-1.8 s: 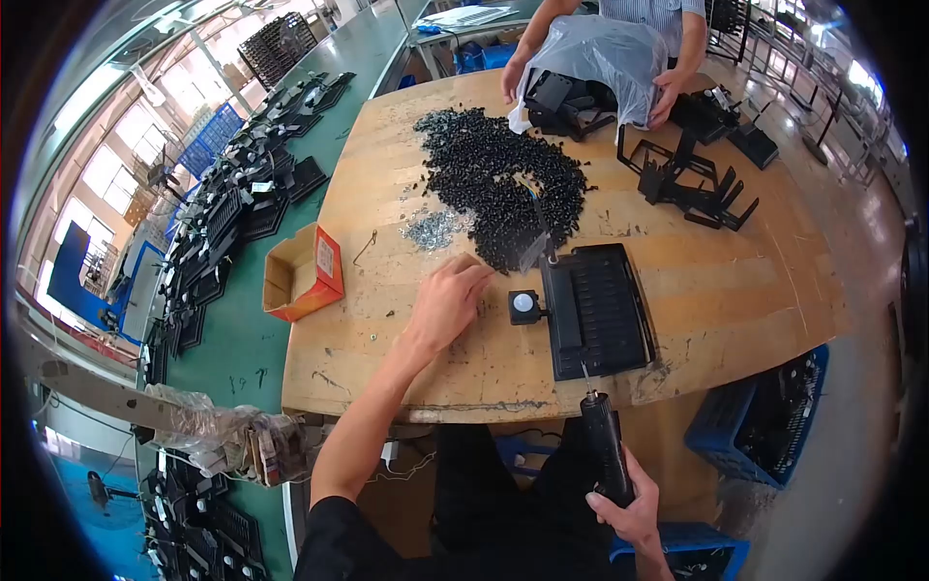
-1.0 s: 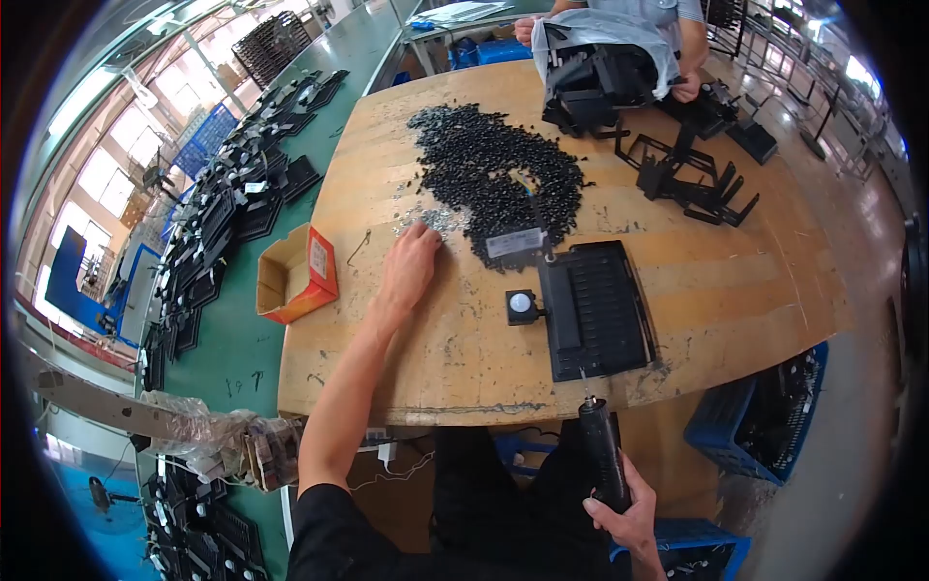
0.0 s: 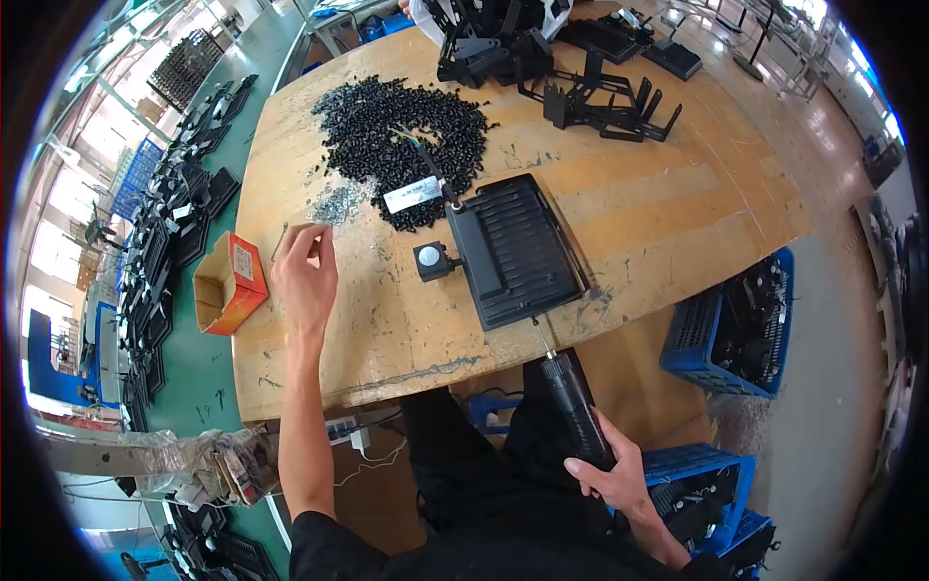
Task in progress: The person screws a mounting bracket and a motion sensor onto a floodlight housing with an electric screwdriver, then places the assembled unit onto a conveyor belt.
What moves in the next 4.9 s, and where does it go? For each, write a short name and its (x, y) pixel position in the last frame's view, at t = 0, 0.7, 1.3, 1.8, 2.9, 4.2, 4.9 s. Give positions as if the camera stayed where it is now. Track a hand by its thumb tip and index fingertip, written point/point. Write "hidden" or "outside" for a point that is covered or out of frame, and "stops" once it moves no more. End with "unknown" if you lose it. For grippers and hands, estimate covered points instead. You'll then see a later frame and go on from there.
black electric screwdriver: (576, 410) (577, 404) (576, 402) (571, 404) (576, 410) (621, 396) (520, 354)
black floodlight with motion sensor: (514, 250) (516, 249) (520, 253) (521, 258) (518, 256) (451, 266) (171, 571)
left hand: (326, 236)/(328, 232) (521, 307)/(523, 300) (530, 244)/(536, 223) (548, 215)/(539, 187) (548, 216)/(545, 190) (479, 423)/(403, 357) (172, 569)/(157, 564)
right hand: (568, 464)/(585, 408) (571, 459)/(581, 406) (567, 455)/(581, 399) (561, 454)/(580, 399) (606, 438)/(552, 415) (620, 406)/(612, 409) (511, 350)/(525, 378)

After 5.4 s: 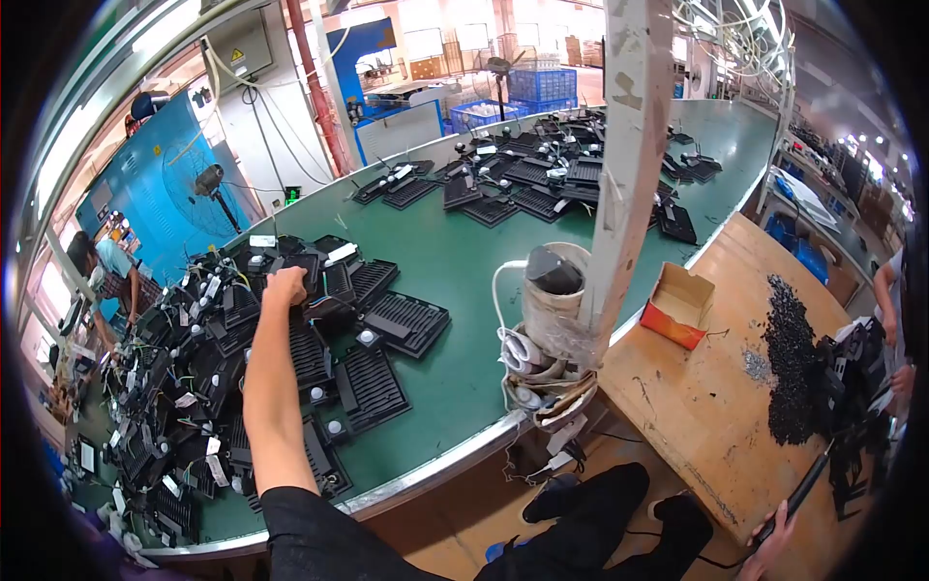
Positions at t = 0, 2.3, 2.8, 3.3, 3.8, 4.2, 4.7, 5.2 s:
black electric screwdriver: (794, 498) hidden (780, 481) (825, 525) stops
black floodlight with motion sensor: hidden (472, 215) (540, 167) (804, 416) (771, 505) (760, 506) (754, 509) (760, 497)
left hand: (296, 291)/(303, 277) (475, 209)/(452, 212) (558, 145)/(563, 152) (804, 466)/(814, 415) (761, 547)/(781, 513) (753, 548)/(771, 526) (743, 557)/(765, 518) (789, 503)/(797, 466)
right hand: (789, 502)/(782, 509) (759, 459)/(784, 446) (769, 495)/(775, 486) (809, 532)/(815, 523) stops

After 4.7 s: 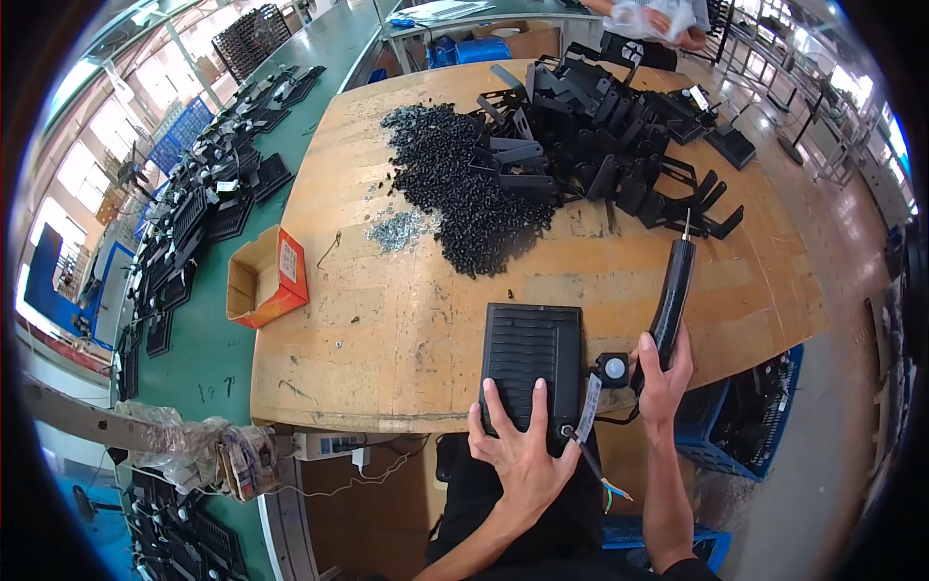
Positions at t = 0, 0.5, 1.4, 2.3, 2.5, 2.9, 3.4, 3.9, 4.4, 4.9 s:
black electric screwdriver: (669, 305) (675, 309) (680, 307) (645, 329) (644, 326) (643, 322) (677, 351) (645, 347) (625, 417) (617, 481)
black floodlight with motion sensor: (533, 370) (527, 353) (527, 353) (527, 353) (527, 353) (529, 352) (554, 364) (525, 348) stops
black U-shaped mounting bracket: hidden hidden (550, 77) (473, 354) (466, 352) (479, 347) (502, 364) (471, 337) (477, 361) (477, 361)
left hand: (576, 431)/(541, 387) (525, 384)/(483, 332) (549, 68)/(552, 81) (477, 310)/(455, 299) (471, 303)/(458, 302) (508, 333)/(466, 313) (590, 435)/(565, 358) (524, 401)/(508, 340) (466, 283)/(475, 273) (410, 307)/(416, 282)
right hand: (649, 335)/(655, 315) (653, 339)/(660, 320) (656, 337)/(671, 311) (620, 364)/(631, 335) (621, 363)/(631, 335) (622, 357)/(631, 328) (657, 389)/(667, 363) (620, 387)/(636, 362) (605, 462)/(627, 421) (600, 523)/(618, 481)

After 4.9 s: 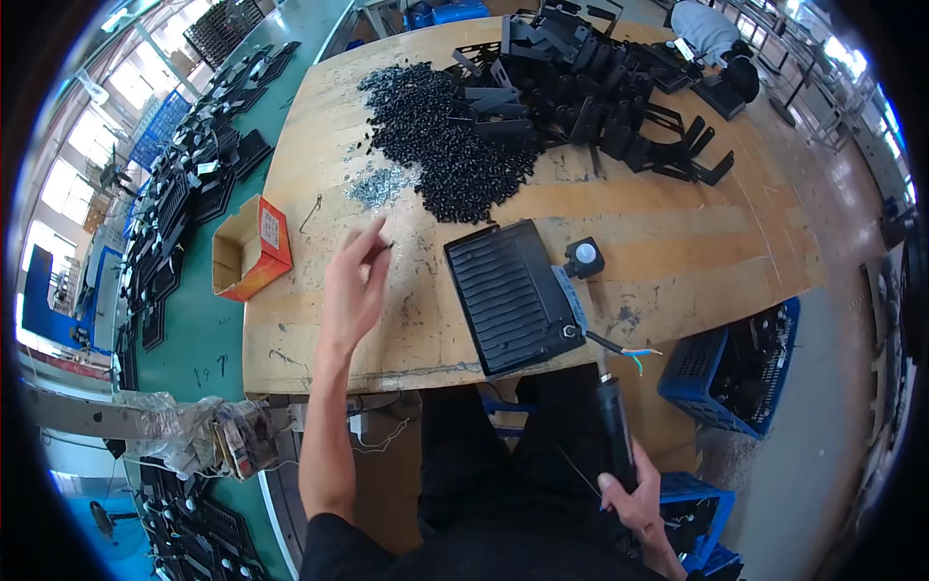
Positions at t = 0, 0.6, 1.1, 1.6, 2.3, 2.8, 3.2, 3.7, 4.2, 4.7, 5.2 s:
black electric screwdriver: (617, 433) (501, 487) (501, 486) (522, 434) (583, 456) (581, 446) (574, 451) (565, 447) (565, 446) (575, 446) (576, 442)
black U-shaped mounting bracket: (463, 309) (463, 309) (463, 309) (463, 309) (463, 309) (469, 325) (468, 327) (441, 294) (441, 294) (460, 317) (468, 323)
left hand: (390, 257)/(395, 232) (389, 416)/(397, 420) (407, 425)/(415, 424) (351, 260)/(354, 248) (400, 211)/(403, 205) (485, 232)/(484, 225) (492, 235)/(490, 230) (509, 357)/(516, 348) (454, 301)/(460, 276) (465, 222)/(470, 211) (511, 237)/(504, 214)
right hand: (602, 478)/(618, 433) (510, 542)/(513, 472) (508, 538)/(513, 474) (519, 492)/(532, 430) (573, 504)/(591, 452) (578, 495)/(584, 447) (569, 501)/(580, 450) (561, 502)/(577, 444) (558, 499)/(572, 442) (568, 495)/(582, 442) (573, 488)/(578, 442)

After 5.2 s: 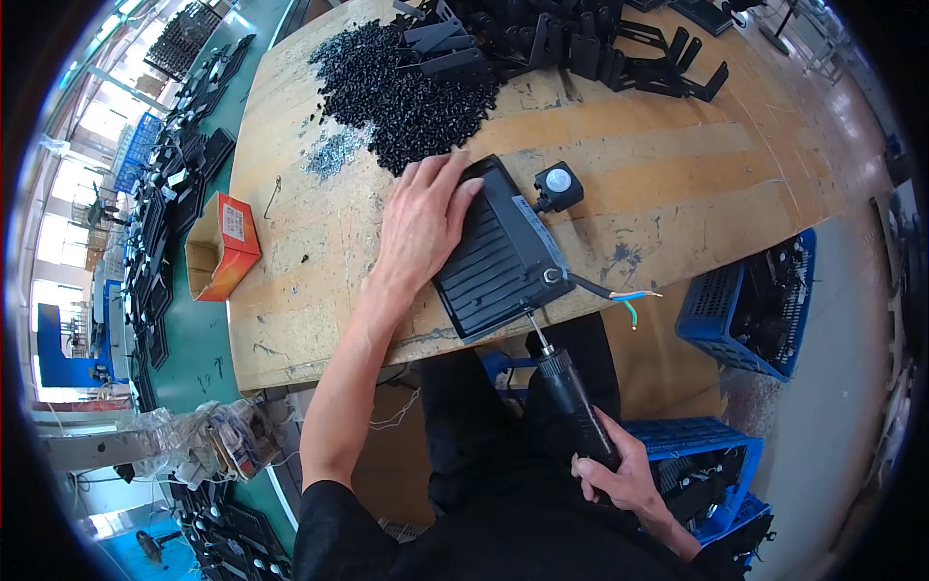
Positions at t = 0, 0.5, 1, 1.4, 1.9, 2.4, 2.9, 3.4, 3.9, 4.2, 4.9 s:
black electric screwdriver: (578, 410) (583, 411) (595, 407) (663, 408) (638, 365) (589, 350) (606, 360) (485, 464) (499, 469) (487, 472) (538, 385)
black floodlight with motion sensor: (493, 250) (494, 251) (494, 250) (518, 316) (485, 274) (471, 258) stops
black U-shaped mounting bracket: (436, 285) (441, 294) (443, 298) (469, 371) (549, 259) (531, 225) stops
left hand: (468, 178)/(458, 154) (506, 217)/(513, 181) (507, 221)/(511, 183) (503, 288)/(493, 248) (453, 292)/(416, 256) (287, 271)/(288, 263) (266, 271)/(267, 262) (375, 429)/(388, 426) (377, 419)/(389, 419) (366, 419)/(388, 418) (327, 176)/(332, 163)
right hand: (577, 465)/(582, 408) (601, 456)/(580, 423) (637, 436)/(574, 427) (666, 468)/(653, 420) (629, 426)/(627, 375) (580, 396)/(584, 367) (594, 412)/(598, 379) (512, 530)/(505, 448) (520, 524)/(510, 447) (510, 534)/(497, 455) (537, 449)/(557, 367)

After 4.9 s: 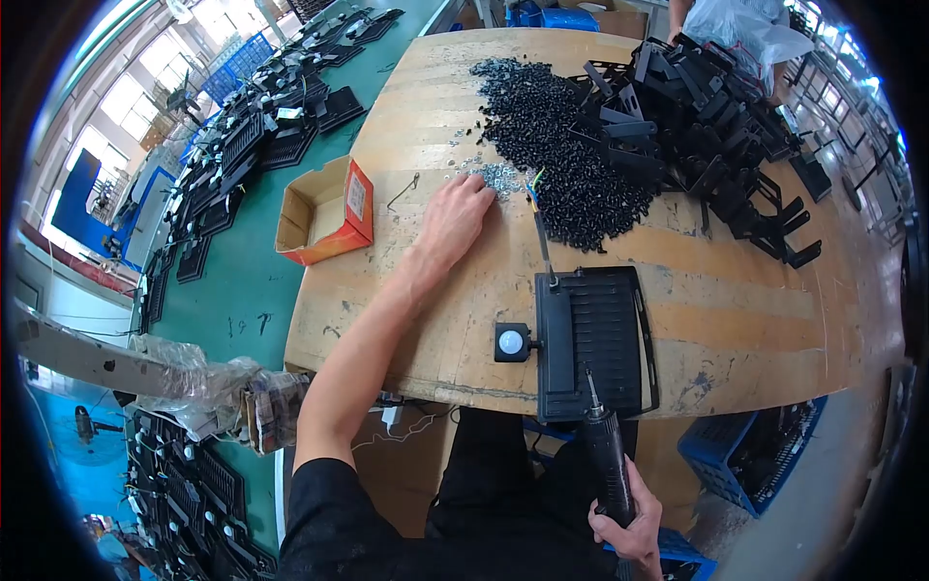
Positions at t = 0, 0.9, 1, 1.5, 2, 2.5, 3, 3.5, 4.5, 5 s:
black electric screwdriver: (608, 465) (607, 506) (607, 506) (605, 511) (604, 506) (624, 484) (630, 477) (633, 486) (631, 476) (631, 475)
black floodlight with motion sensor: (589, 343) (589, 343) (594, 340) (596, 337) (603, 340) (615, 324) stops
left hand: (480, 204)/(489, 193) (575, 412)/(580, 409) (591, 414)/(596, 410) (605, 406)/(606, 403) (596, 419)/(599, 414) (616, 427)/(618, 423) (616, 392)/(613, 388) (604, 386)/(607, 382) (622, 375)/(619, 370) (622, 375)/(622, 370)
right hand: (595, 516)/(623, 454) (592, 553)/(615, 501) (593, 555)/(613, 501) (604, 558)/(598, 504) (590, 556)/(606, 500) (607, 534)/(633, 480) (620, 526)/(635, 470) (625, 534)/(639, 481) (619, 526)/(633, 471) (622, 523)/(636, 470)

